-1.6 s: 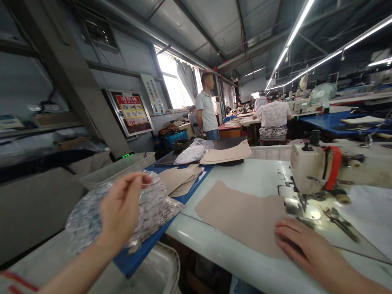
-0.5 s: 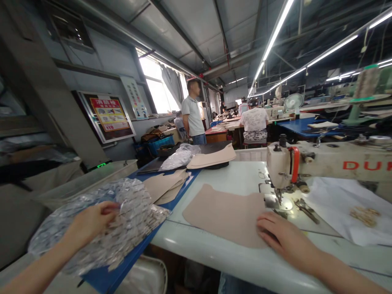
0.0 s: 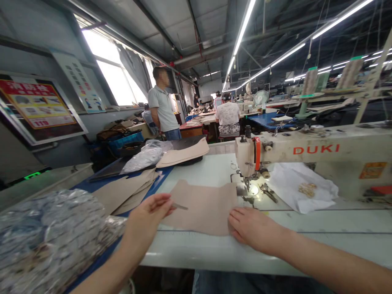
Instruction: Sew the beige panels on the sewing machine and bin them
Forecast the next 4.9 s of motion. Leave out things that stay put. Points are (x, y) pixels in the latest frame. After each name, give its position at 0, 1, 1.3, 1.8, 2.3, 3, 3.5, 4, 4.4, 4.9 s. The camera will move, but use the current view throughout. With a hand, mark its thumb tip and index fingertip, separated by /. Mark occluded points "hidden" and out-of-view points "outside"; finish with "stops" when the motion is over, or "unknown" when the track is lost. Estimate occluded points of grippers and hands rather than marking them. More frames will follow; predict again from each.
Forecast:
small beige strap tab: (179, 206) (217, 197) (223, 201) (247, 198) (238, 182) (238, 183) (244, 194) (242, 193) (240, 194) (240, 196)
small gold metal ring: hidden hidden hidden hidden hidden (296, 180) (248, 195) (245, 193) (241, 194) (241, 196)
left hand: (172, 202)/(166, 200) (218, 195)/(213, 193) (226, 201)/(218, 197) (250, 201)/(246, 203) (237, 184)/(234, 187) (237, 184)/(234, 187) (243, 194)/(242, 196) (242, 191)/(240, 195) stops
right hand: (234, 232)/(230, 224) (244, 233)/(245, 235) (239, 214)/(238, 209) (240, 199)/(242, 203) (302, 187)/(302, 191) (303, 182)/(296, 185) (248, 197)/(250, 196) (247, 190)/(246, 191) (241, 194)/(244, 196) (240, 195)/(242, 198)

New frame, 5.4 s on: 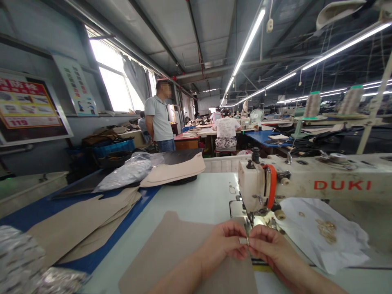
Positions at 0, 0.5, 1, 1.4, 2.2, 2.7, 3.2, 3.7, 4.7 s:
beige panel: (191, 257) (191, 257) (191, 257) (191, 257) (191, 257) (191, 257) (191, 257) (187, 262) (181, 284)
small gold metal ring: (248, 241) (245, 249) (245, 248) (247, 241) (249, 239) (250, 237) (249, 238) (250, 239) (246, 239)
left hand: (252, 244)/(245, 238) (248, 251)/(242, 247) (241, 250)/(240, 247) (241, 244)/(240, 243) (245, 239)/(245, 241) (248, 238)/(248, 244) (247, 240)/(247, 247) (236, 236)/(240, 226) (242, 239)/(246, 249)
right hand: (249, 241)/(251, 242) (245, 245)/(248, 246) (249, 251)/(249, 252) (254, 243)/(252, 247) (251, 241)/(250, 241) (253, 242)/(252, 246) (252, 242)/(250, 244) (256, 243)/(255, 247) unknown

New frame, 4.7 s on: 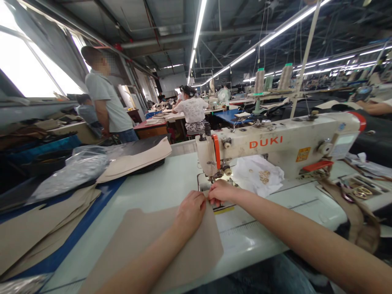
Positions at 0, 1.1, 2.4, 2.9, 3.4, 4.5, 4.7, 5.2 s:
beige panel: (153, 248) (160, 243) (161, 237) (162, 235) (161, 237) (165, 235) (170, 228) (172, 216)
small beige strap tab: (208, 200) (208, 198) (207, 198) (208, 197) (209, 198) (212, 195) (213, 191) (213, 187)
left hand: (204, 201)/(208, 206) (203, 200)/(207, 205) (207, 199)/(208, 205) (208, 198)/(209, 204) (208, 198)/(209, 205) (211, 196)/(214, 200) (214, 193)/(217, 195) (214, 189)/(216, 192)

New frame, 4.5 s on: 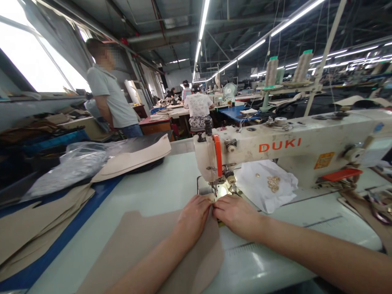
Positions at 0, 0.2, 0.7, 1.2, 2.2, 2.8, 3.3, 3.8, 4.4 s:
beige panel: (154, 251) (161, 242) (165, 227) (165, 229) (162, 233) (165, 228) (165, 229) (160, 237) (149, 273)
small beige strap tab: (212, 203) (213, 198) (214, 193) (214, 193) (213, 196) (214, 195) (214, 194) (211, 198) (201, 212)
left hand: (210, 205)/(214, 209) (214, 201)/(218, 203) (214, 196)/(217, 199) (214, 195)/(216, 199) (213, 199)/(216, 199) (212, 197)/(216, 198) (212, 196)/(216, 196) (209, 201)/(214, 198) outside/(193, 256)
right hand: (216, 218)/(216, 218) (219, 214)/(219, 213) (220, 206)/(218, 207) (220, 205)/(218, 206) (219, 213)/(218, 212) (219, 209)/(218, 209) (219, 208)/(217, 208) (217, 214)/(213, 213) (218, 222)/(218, 224)

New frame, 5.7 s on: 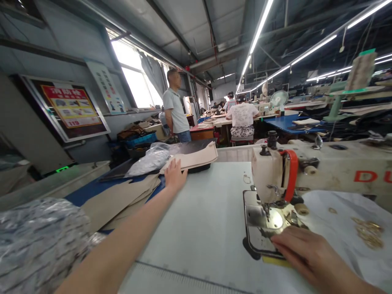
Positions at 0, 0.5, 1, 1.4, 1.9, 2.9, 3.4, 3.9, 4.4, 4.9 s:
beige panel: (113, 201) (138, 215) (170, 232) (204, 251) (197, 271) (201, 245) stops
small beige strap tab: hidden hidden hidden hidden hidden hidden hidden hidden (270, 229) (252, 210)
right hand: (279, 246)/(274, 250) (281, 241)/(275, 247) (280, 239)/(275, 243) (279, 241)/(275, 245) (243, 291)/(236, 245) outside/(234, 245) outside/(234, 244) outside/(234, 244) (292, 251)/(294, 264) (337, 209)/(334, 213)

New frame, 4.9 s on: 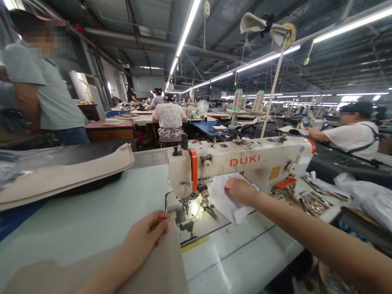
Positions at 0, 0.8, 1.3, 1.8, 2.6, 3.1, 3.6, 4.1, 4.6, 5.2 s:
small beige strap tab: (171, 216) (175, 214) (172, 230) (166, 231) (167, 236) (166, 243) (163, 237) (163, 239) (162, 242) (166, 234)
small gold metal ring: hidden (227, 191) (178, 228) (168, 229) (168, 237) (168, 243) (166, 236) (166, 237) (164, 240) (168, 232)
left hand: (170, 220)/(170, 223) (174, 217)/(174, 222) (170, 235)/(168, 239) (165, 234)/(165, 241) (165, 240)/(166, 245) (170, 239)/(166, 236) (165, 231)/(161, 238) (168, 237)/(165, 238) (159, 245)/(159, 245) (163, 239)/(159, 241)
right hand: (230, 189)/(229, 193) (231, 194)/(226, 195) (180, 229)/(178, 227) (170, 233)/(167, 231) (174, 237)/(165, 245) (162, 244)/(171, 240) (164, 235)/(171, 234) (164, 236)/(170, 235) (165, 251)/(166, 240) (173, 232)/(172, 239)

